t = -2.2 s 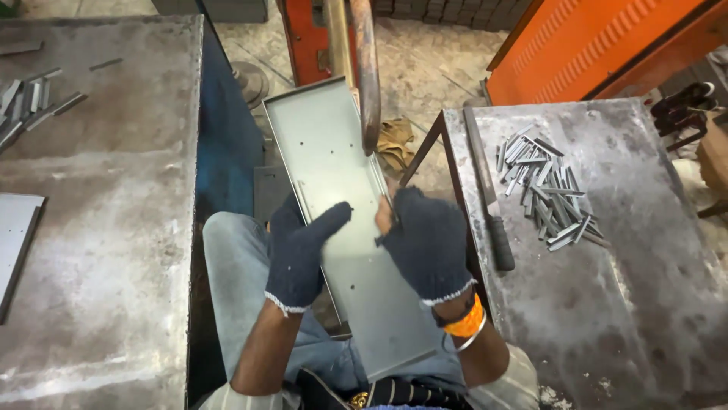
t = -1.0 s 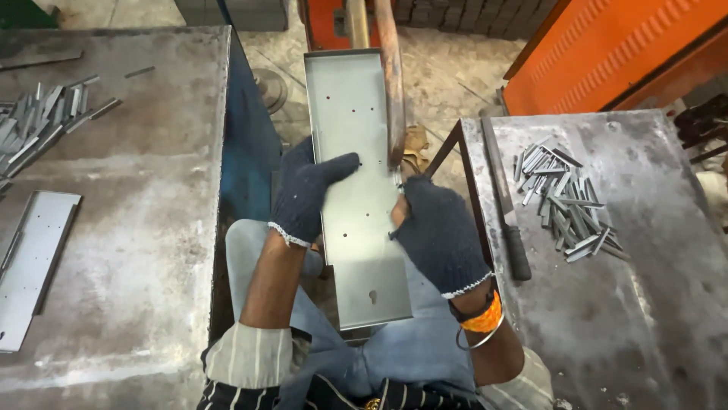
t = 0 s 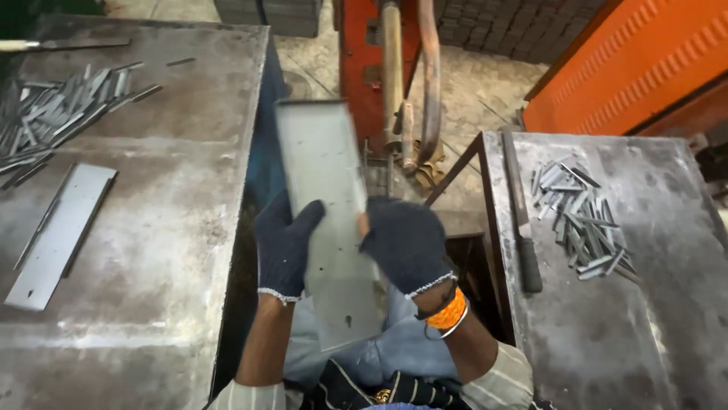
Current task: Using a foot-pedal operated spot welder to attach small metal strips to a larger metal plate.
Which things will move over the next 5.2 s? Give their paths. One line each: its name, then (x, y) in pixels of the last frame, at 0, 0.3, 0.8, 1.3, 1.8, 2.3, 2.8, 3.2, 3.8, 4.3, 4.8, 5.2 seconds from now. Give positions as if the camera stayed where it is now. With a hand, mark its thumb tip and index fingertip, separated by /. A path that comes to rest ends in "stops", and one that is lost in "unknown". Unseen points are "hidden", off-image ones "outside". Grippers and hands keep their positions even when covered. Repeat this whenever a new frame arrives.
grey flanged metal plate: (328, 222) (216, 298) outside outside outside outside outside outside hidden hidden hidden hidden
grey flanged metal plate: (63, 236) (63, 236) (63, 236) (63, 236) (44, 160) (119, 302) (157, 330) (203, 276) stops
grey flanged metal plate: hidden hidden (44, 221) (44, 221) (49, 212) (129, 233) (164, 247) (279, 246) (423, 252) (444, 245) (453, 252) (444, 247)
small flat metal spacer: hidden (269, 259) (217, 296) (192, 266) (215, 245) (219, 243) (260, 234) (322, 218) (459, 225) (530, 229) (518, 225) (426, 250)
left hand: (318, 205)/(312, 186) (197, 285)/(194, 279) (94, 405)/outside (128, 238)/(83, 218) (121, 214)/(37, 196) (198, 237)/(152, 233) (222, 244)/(166, 244) (272, 218)/(270, 205) (383, 218)/(389, 216) (389, 219)/(390, 213) (402, 225)/(404, 221) (399, 237)/(400, 233)
right hand: (360, 222)/(374, 224) (280, 266)/(282, 265) (223, 298)/(227, 298) (200, 273)/(204, 270) (219, 250)/(225, 253) (223, 245)/(225, 247) (265, 234)/(266, 236) (323, 232)/(330, 227) (504, 218)/(518, 221) (552, 218)/(580, 222) (521, 223)/(519, 225) (425, 262)/(433, 250)

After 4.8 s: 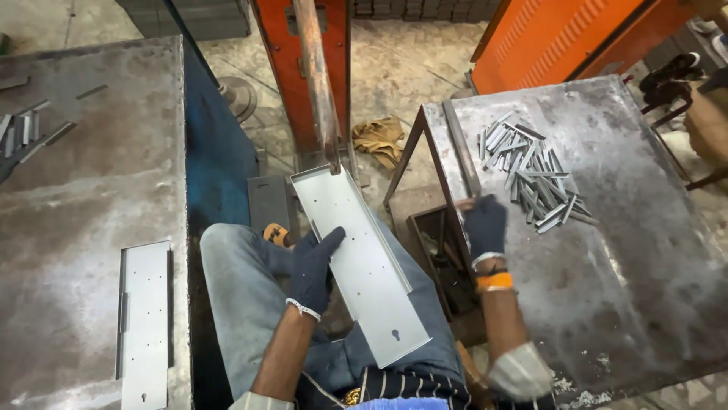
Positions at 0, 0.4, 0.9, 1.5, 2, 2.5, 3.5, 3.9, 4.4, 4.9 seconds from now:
grey flanged metal plate: (359, 264) (342, 265) (292, 279) (292, 275) (311, 251) (292, 257) (277, 188) (270, 236) (137, 386) outside
small flat metal spacer: (463, 204) (360, 256) hidden hidden hidden hidden hidden hidden hidden (177, 351)
thin metal strip: hidden hidden (323, 248) (355, 219) (358, 187) (350, 194) hidden hidden hidden hidden
left hand: (337, 233)/(342, 226) (335, 246)/(338, 240) (317, 253)/(317, 246) (330, 255)/(315, 233) (321, 216)/(319, 194) (316, 222)/(316, 200) (302, 164)/(307, 150) (305, 199)/(311, 185) (169, 352)/(144, 353) unknown
right hand: (464, 202)/(464, 204) (361, 269)/(368, 254) (331, 263)/(328, 247) (357, 240)/(359, 209) (356, 209)/(370, 212) (346, 217)/(360, 220) (349, 212)/(355, 201) (355, 237)/(359, 223) (215, 351)/(216, 338) (191, 364)/(209, 351)

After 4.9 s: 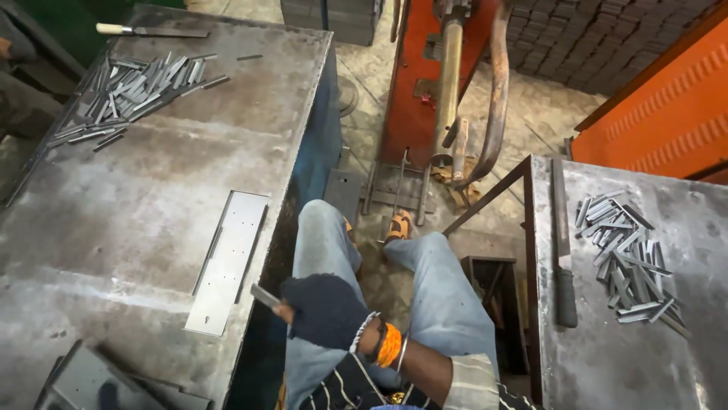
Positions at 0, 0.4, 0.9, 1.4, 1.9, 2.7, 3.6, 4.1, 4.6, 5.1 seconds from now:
grey flanged metal plate: (229, 261) (231, 261) (295, 232) (437, 286) (489, 294) (486, 284) (493, 283) (532, 239) (506, 237) (485, 175)
grey flanged metal plate: (163, 360) (95, 389) (95, 389) hidden hidden hidden hidden hidden hidden hidden
small flat metal spacer: (266, 297) (301, 273) (358, 236) (482, 255) (565, 268) (465, 279) hidden hidden hidden hidden
thin metal strip: hidden hidden hidden hidden hidden (448, 253) (474, 250) (488, 202) (484, 205) hidden
right hand: (275, 313)/(290, 308) (311, 281)/(309, 278) (362, 246)/(359, 240) (469, 270)/(468, 261) (590, 267)/(608, 276) (455, 283)/(466, 280) (473, 271)/(481, 252) (482, 225)/(495, 225) (474, 225)/(486, 231) (476, 212)/(486, 211)

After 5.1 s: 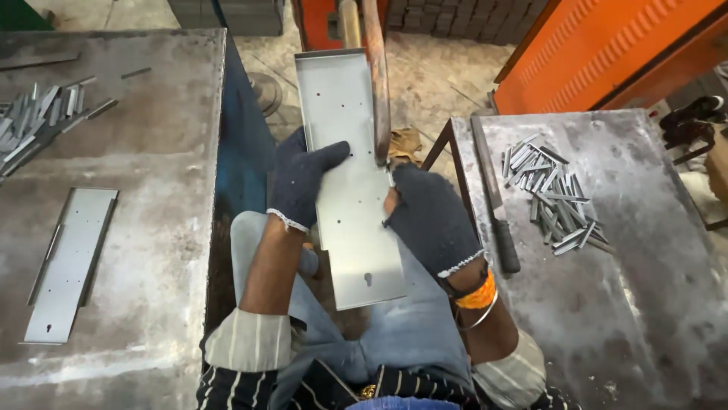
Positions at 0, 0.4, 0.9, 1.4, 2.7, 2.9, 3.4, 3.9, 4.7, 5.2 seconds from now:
grey flanged metal plate: (350, 179) (344, 182) (342, 232) (165, 382) outside outside outside hidden hidden hidden
grey flanged metal plate: (71, 264) (71, 264) (71, 264) (71, 264) (133, 298) (179, 315) (176, 286) (321, 280) (426, 272) (427, 257)
small flat metal spacer: hidden hidden hidden (236, 340) (245, 312) (246, 314) (297, 272) (400, 239) (408, 249) (413, 257)
left hand: (344, 149)/(342, 135) (344, 150)/(345, 135) (340, 202)/(340, 183) (157, 374)/(149, 370) (206, 292)/(161, 287) (226, 295)/(158, 287) (194, 268)/(137, 259) (302, 250)/(307, 242) (403, 248)/(401, 237) (400, 247)/(402, 241)
right hand: (392, 198)/(402, 194) (387, 201)/(396, 200) (378, 224)/(398, 232) (253, 341)/(266, 332) (254, 315)/(258, 316) (255, 316)/(259, 317) (304, 276)/(300, 273) (408, 255)/(405, 243) (522, 181)/(535, 187) (461, 246)/(471, 240)

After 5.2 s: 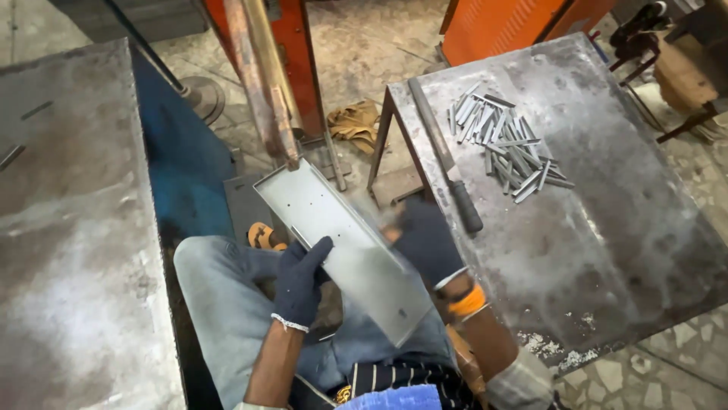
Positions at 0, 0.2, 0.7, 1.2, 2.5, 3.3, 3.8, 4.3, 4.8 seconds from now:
grey flanged metal plate: (341, 251) (316, 259) (299, 276) (268, 285) (233, 243) (210, 200) (226, 234) (94, 356) outside
small flat metal spacer: (333, 252) (334, 255) hidden hidden hidden hidden hidden hidden outside
thin metal strip: hidden (308, 240) (311, 254) (320, 236) (296, 178) hidden hidden hidden hidden
left hand: (324, 243)/(329, 235) (309, 247)/(318, 241) (309, 260)/(316, 254) (287, 267)/(292, 254) (272, 219)/(272, 203) (236, 165)/(238, 148) (260, 205)/(255, 180) (167, 309)/(140, 297) outside
right hand: (386, 228)/(397, 219) (336, 263)/(343, 250) (320, 266)/(318, 253) (327, 253)/(329, 224) (300, 197)/(320, 209) (300, 202)/(308, 192) (317, 235)/(324, 231) (215, 287)/(229, 280) outside/(175, 405)

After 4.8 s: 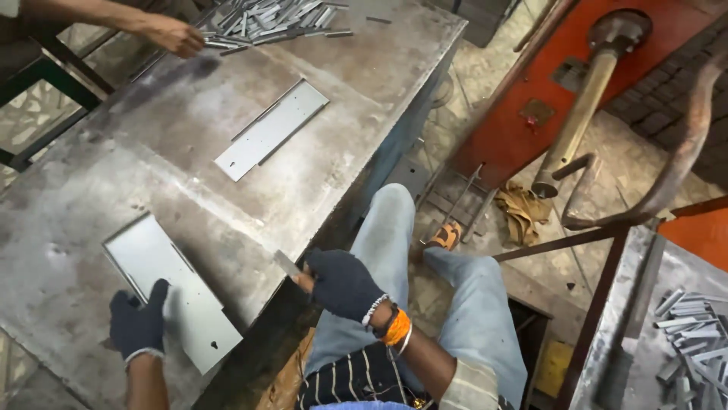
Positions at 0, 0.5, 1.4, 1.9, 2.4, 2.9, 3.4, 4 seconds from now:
grey flanged metal plate: (272, 129) (270, 128) (303, 216) (364, 180) (438, 226) (489, 291) (529, 320) (544, 316)
small flat metal spacer: (288, 265) (325, 255) (347, 245) (453, 223) (585, 313) (633, 337) (605, 325) (552, 304)
left hand: (162, 283)/(140, 286) (289, 175)/(269, 141) (333, 218)/(286, 181) (361, 182)/(362, 161) (409, 201)/(418, 203) (466, 243)/(469, 248) (501, 275)/(501, 267) (510, 285)/(510, 281)
right hand: (297, 280)/(313, 280) (328, 264)/(342, 271) (352, 256)/(363, 270) (457, 235)/(452, 253) (579, 326)/(573, 321) (675, 374)/(695, 390) (688, 382)/(702, 393) (544, 304)/(563, 309)

